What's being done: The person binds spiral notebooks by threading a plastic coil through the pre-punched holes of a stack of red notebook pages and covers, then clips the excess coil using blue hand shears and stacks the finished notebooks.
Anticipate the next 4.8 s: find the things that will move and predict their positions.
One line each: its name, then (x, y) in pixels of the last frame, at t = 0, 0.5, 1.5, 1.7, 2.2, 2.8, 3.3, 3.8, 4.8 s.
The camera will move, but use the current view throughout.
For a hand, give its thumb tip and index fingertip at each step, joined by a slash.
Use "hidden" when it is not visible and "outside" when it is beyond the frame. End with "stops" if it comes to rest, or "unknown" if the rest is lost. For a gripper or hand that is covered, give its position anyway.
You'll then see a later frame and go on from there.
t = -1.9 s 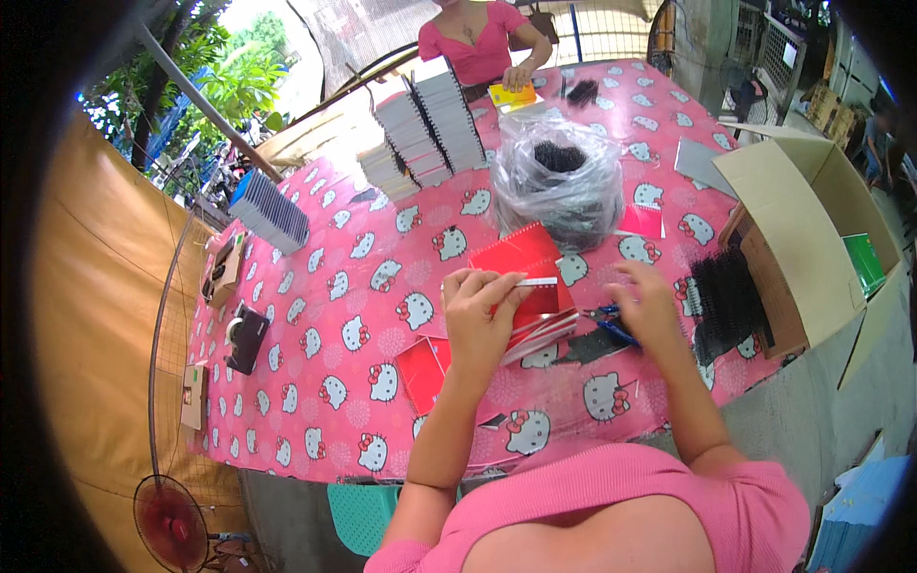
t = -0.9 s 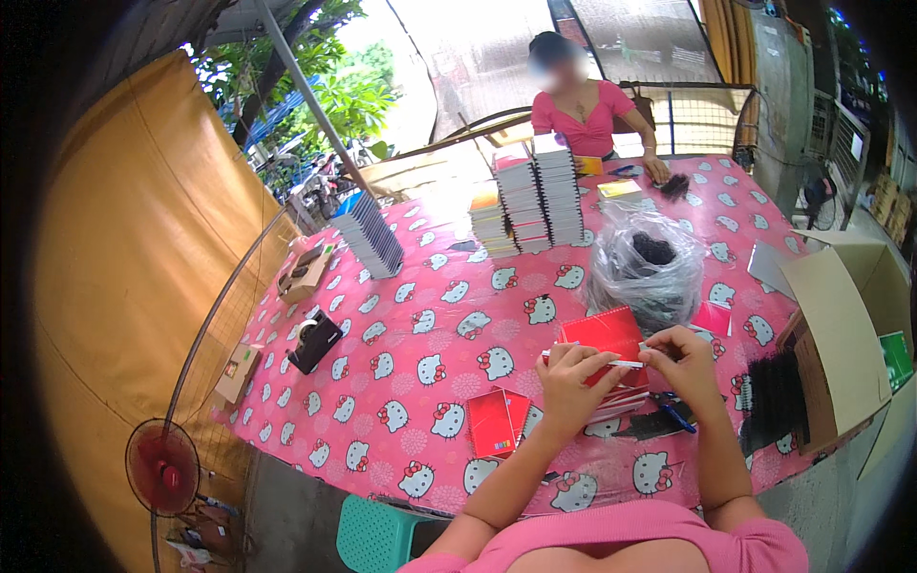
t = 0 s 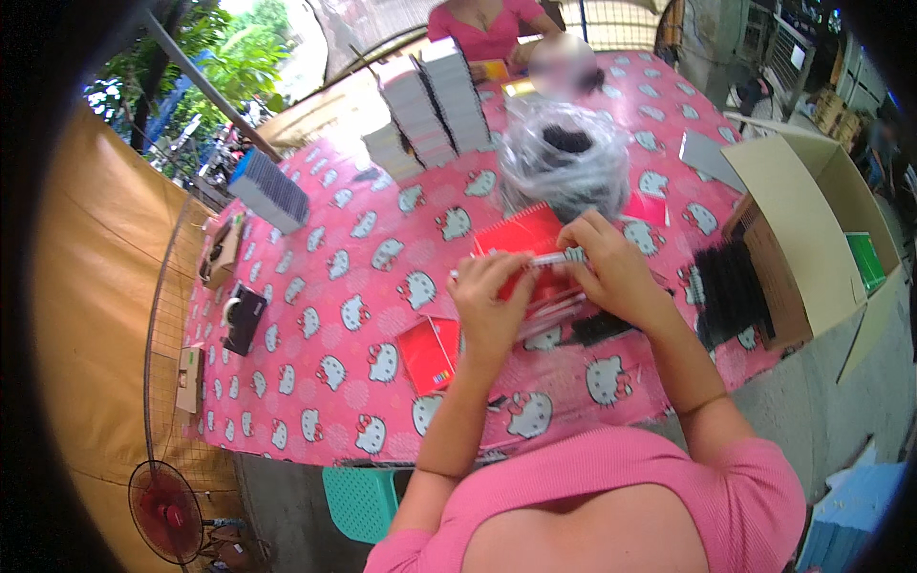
blue hand shears: (611, 310) (611, 310) (611, 310) (611, 310) (611, 310) (611, 310) (611, 310) (606, 312) (593, 249)
red notebook: (536, 275) (530, 278) (522, 280) (522, 283) (511, 280) (508, 277) (528, 267) (522, 273) (526, 290)
black plastic spiral coil: (576, 256) (638, 263) (528, 262) (524, 266) (501, 260) (502, 261) (528, 231) (544, 272) (547, 294)
left hand: (535, 273)/(527, 257) (529, 270)/(522, 254) (526, 269)/(505, 235) (530, 271)/(508, 233) (506, 266)/(481, 241) (498, 276)/(483, 250) (497, 253)/(480, 246) (540, 308)/(530, 295) (574, 273)/(563, 227)
right hand: (555, 266)/(565, 245) (546, 261)/(558, 248) (532, 284)/(548, 258) (531, 287)/(546, 258) (517, 284)/(528, 248) (520, 299)/(529, 262) (625, 262)/(634, 238) (613, 327)/(612, 290) (591, 257)/(593, 229)

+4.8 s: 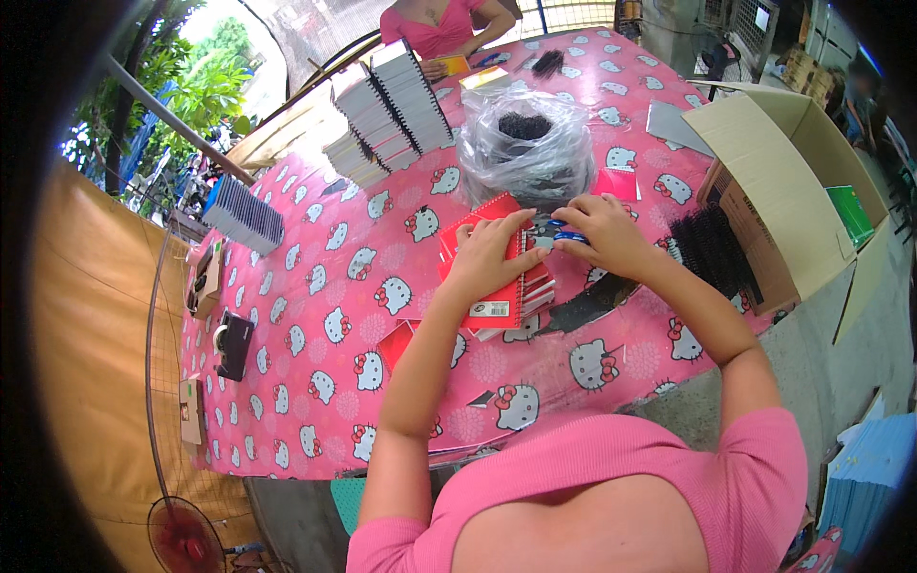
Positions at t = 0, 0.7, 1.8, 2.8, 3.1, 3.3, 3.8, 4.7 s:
blue hand shears: (562, 232) (556, 223) (572, 243) (608, 286) stops
red notebook: (494, 282) (492, 279) (492, 276) (470, 275) (365, 328) (400, 369) (389, 381) (389, 381)
red notebook: hidden hidden hidden (490, 273) (490, 273) (490, 273) (490, 273) (475, 300)
stack of unbound red notebooks: (533, 289) (533, 289) (533, 289) (533, 289) (533, 289) (533, 289) (533, 289) (489, 320)
black plastic spiral coil: (520, 284) (518, 280) (516, 277) (487, 279) (365, 312) (416, 363) (415, 367) (412, 375)
black plastic spiral coil: hidden hidden hidden hidden hidden (683, 247) (638, 237) hidden
left hand: (545, 259)/(530, 214) (549, 265)/(532, 218) (545, 258)/(520, 201) (464, 319)/(465, 295) (323, 314)/(323, 302) (382, 336)/(382, 324) (436, 247)/(414, 230) (455, 322)/(471, 308)
right hand: (561, 241)/(560, 212) (559, 243)/(570, 213) (570, 259)/(581, 254) (681, 260)/(685, 250) (684, 251)/(688, 243) (685, 247)/(686, 237) (622, 239)/(634, 233) (522, 244)/(503, 271)

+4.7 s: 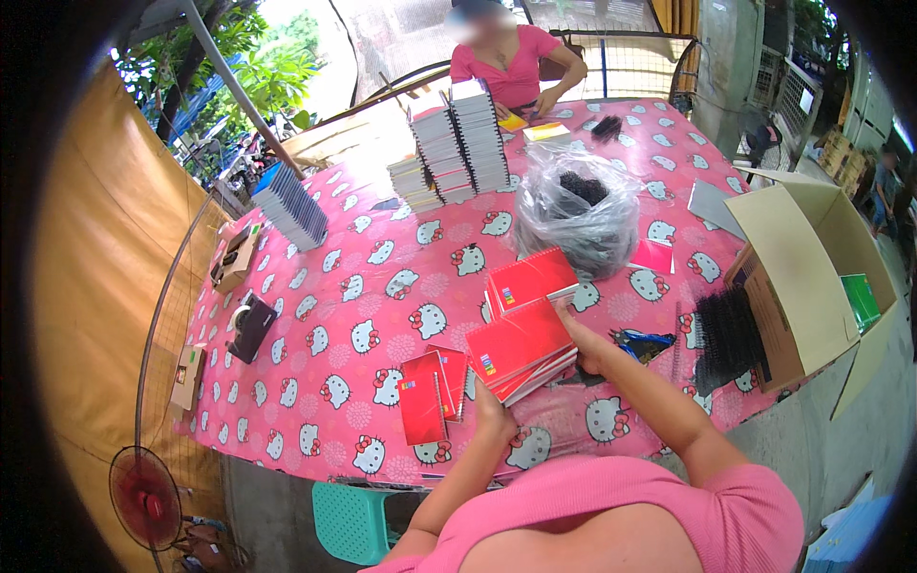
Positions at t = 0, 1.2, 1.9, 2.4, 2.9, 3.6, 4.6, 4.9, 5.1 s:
red notebook: (517, 340) (541, 336) (546, 342) (548, 339) (538, 346) (544, 352) (532, 350) (523, 358) (514, 366)
stack of unbound red notebooks: (524, 361) (549, 377) stops
black plastic spiral coil: hidden (615, 317) (570, 333) (571, 325) (561, 330) (582, 337) (533, 328) (522, 334) (514, 341)
left hand: (485, 358)/(502, 348) (545, 341)/(533, 326) (547, 339)/(539, 331) (546, 337)/(537, 321) (548, 338)/(542, 331) (552, 347)/(546, 324) (535, 341)/(523, 314) (531, 344)/(512, 328) (531, 347)/(507, 330)
right hand: (562, 297)/(537, 319) (616, 320)/(616, 308) (569, 335)/(567, 331) (567, 331)/(562, 305) (562, 330)/(574, 321) (596, 315)/(607, 310) (560, 361)/(569, 336) (546, 360)/(559, 335) (542, 365)/(553, 336)

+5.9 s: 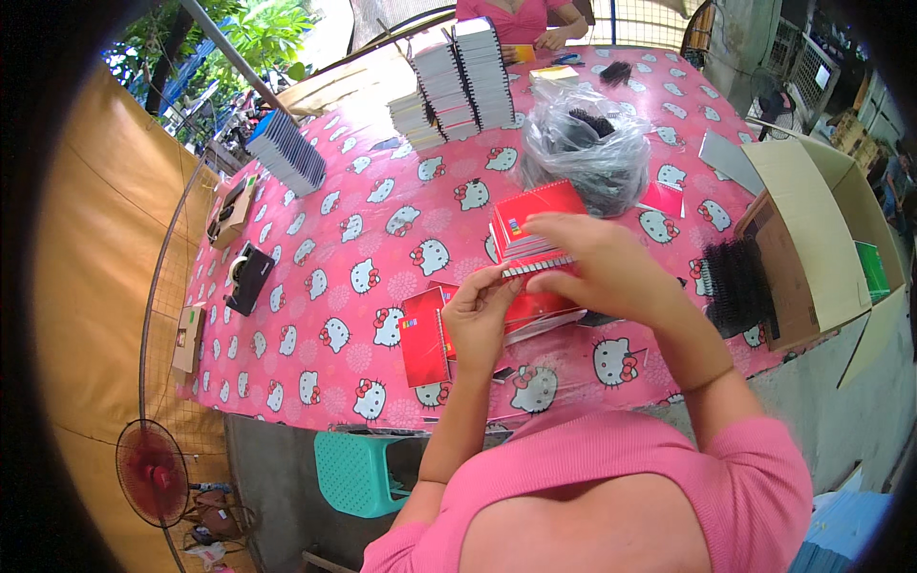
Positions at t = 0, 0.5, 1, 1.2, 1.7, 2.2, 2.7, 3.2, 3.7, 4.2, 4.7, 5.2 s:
blue hand shears: (643, 291) (641, 291) (598, 325) (590, 326) (619, 308) (633, 297) (587, 237) (584, 236) (593, 232) (585, 233) (637, 263) (644, 284)
red notebook: (534, 285) (531, 271) (536, 266) (535, 267) (517, 279) (536, 303) (523, 295) (522, 299) (521, 298) (525, 297) (475, 288) (427, 330)
black plastic spiral coil: (537, 266) (558, 271) (563, 265) (561, 266) (539, 261) (558, 289) (549, 295) (548, 298) (548, 297) (555, 295) (470, 293) (446, 321)
left hand: (518, 280)/(503, 257) (555, 307)/(550, 293) (547, 310)/(548, 298) (548, 313)/(544, 300) (573, 333)/(573, 290) (554, 257)/(531, 202) (559, 264)/(550, 216) (560, 269)/(554, 228) (561, 270)/(552, 226) (569, 270)/(554, 219) (464, 243)/(455, 204) (391, 296)/(388, 280)
right hand: (553, 284)/(559, 250) (639, 304)/(658, 273) (601, 347)/(603, 308) (594, 347)/(596, 306) (620, 327)/(613, 313) (627, 313)/(622, 297) (585, 255)/(588, 219) (585, 256)/(586, 221) (592, 250)/(602, 215) (586, 247)/(596, 224) (629, 273)/(643, 252) (641, 292)/(657, 263)

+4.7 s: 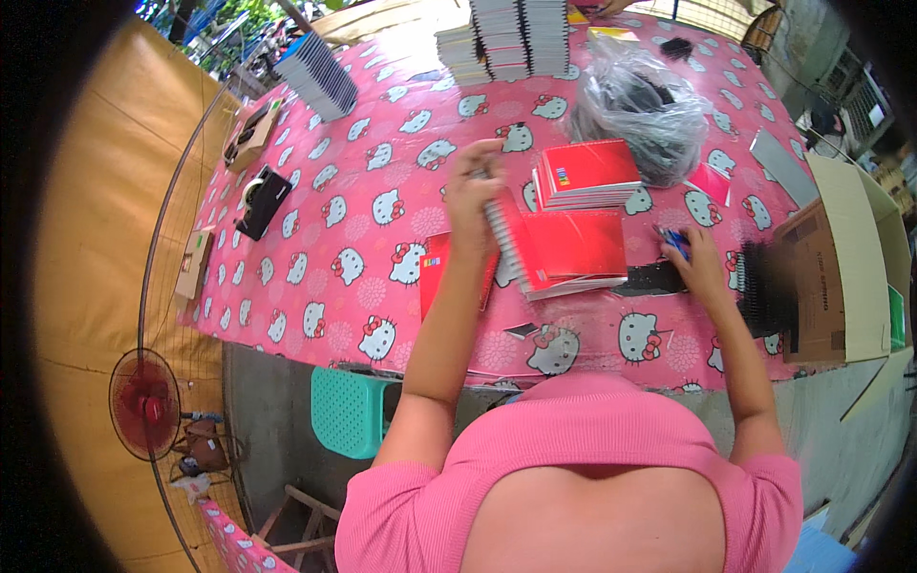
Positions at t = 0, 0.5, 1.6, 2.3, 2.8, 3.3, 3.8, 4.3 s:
blue hand shears: (673, 241) (676, 264) (679, 274) stops
red notebook: (510, 236) (446, 274) (449, 259) (461, 261) stops
red notebook: (573, 244) (573, 244) (573, 244) (567, 247) (578, 236) (583, 226) (583, 238) (592, 236)
black plastic spiral coil: (503, 241) (468, 267) (470, 248) hidden hidden hidden hidden (484, 268)
black plastic spiral coil: hidden hidden hidden hidden (731, 263) (703, 239) (656, 227) (630, 227)
left hand: (506, 186)/(500, 144) (412, 234)/(411, 217) (455, 272)/(432, 265) (584, 218)/(577, 197) (590, 225)/(590, 205) (594, 211)/(587, 196) (599, 231)/(595, 213) (608, 232)/(604, 216)
right hand: (664, 249)/(680, 231) (673, 271)/(693, 246) (658, 97)/(664, 72) (736, 262)/(747, 267) (735, 257)/(747, 253) (698, 241)/(701, 225) (641, 236)/(641, 215) (641, 238)/(639, 224)

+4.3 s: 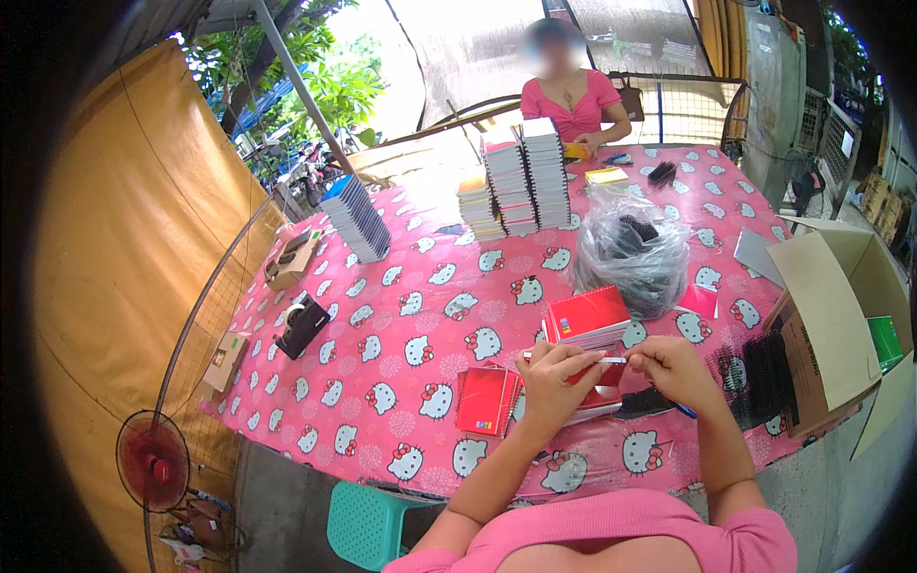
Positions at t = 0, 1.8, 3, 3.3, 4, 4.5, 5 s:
blue hand shears: (683, 408) (683, 408) hidden hidden (671, 391) (621, 417) (621, 419)
red notebook: (595, 371) (588, 375) (571, 372) (564, 374) (576, 364) stops
black plastic spiral coil: (622, 360) (599, 362) (567, 353) (561, 357) (603, 368) stops
left hand: (604, 367)/(600, 354) (600, 369)/(593, 342) (563, 363)/(550, 339) (555, 370)/(545, 345) (592, 398)/(586, 389) stops
right hand: (631, 368)/(629, 356) (615, 387)/(616, 362) (578, 395)/(594, 362) (574, 395)/(586, 362) (669, 406)/(681, 376) (618, 431)/(624, 399) (618, 429)/(628, 402)

